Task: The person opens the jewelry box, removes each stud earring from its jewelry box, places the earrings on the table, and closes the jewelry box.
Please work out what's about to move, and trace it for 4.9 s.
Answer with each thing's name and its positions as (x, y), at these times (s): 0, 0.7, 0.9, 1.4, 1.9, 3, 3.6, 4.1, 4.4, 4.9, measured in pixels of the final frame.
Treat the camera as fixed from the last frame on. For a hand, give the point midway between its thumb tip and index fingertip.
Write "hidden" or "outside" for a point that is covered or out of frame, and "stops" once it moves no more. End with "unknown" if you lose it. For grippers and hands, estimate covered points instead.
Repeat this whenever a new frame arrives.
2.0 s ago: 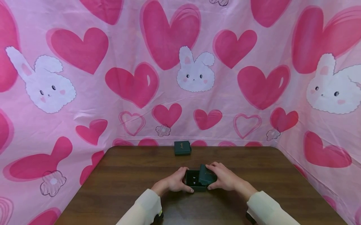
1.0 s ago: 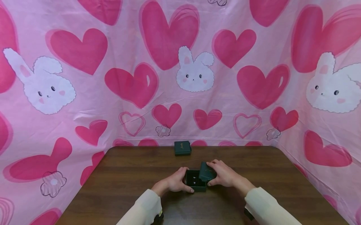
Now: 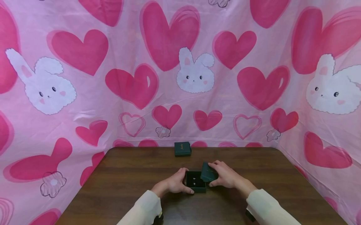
dark green jewelry box lid: (209, 173) (210, 173) (210, 173) (212, 172) (213, 171) (221, 169) (224, 168) (226, 168) stops
right hand: (209, 177) (210, 177) (211, 177) (212, 177) (214, 176) (222, 173) (225, 172) (227, 171) stops

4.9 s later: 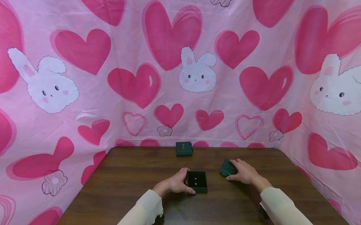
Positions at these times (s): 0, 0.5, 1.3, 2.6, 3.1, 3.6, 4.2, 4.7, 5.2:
right hand: (229, 172) (230, 172) (229, 173) (227, 175) (221, 173) (216, 175) (211, 177) (206, 180) (204, 180)

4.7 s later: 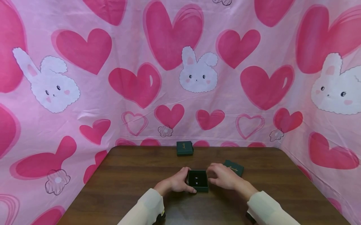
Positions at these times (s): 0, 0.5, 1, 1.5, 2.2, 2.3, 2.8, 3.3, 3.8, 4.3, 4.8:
right hand: (207, 180) (205, 180) (202, 181) (199, 181) stops

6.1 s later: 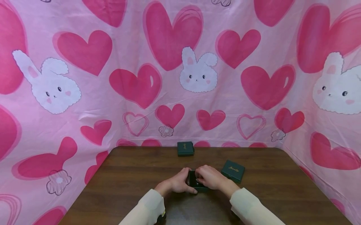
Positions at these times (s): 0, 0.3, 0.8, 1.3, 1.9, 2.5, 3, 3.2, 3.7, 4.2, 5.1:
right hand: (197, 183) (196, 182) (197, 182) (198, 182) (199, 184) (199, 187) (200, 185) (201, 185) (201, 187) (200, 190) (198, 200)

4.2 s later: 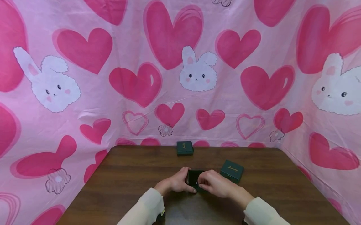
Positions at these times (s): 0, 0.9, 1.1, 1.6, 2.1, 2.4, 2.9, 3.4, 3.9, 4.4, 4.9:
right hand: (199, 189) (197, 200) (196, 203) (194, 207) (194, 209) (194, 209) (196, 205) (199, 199) (201, 194) (201, 190) (198, 187)

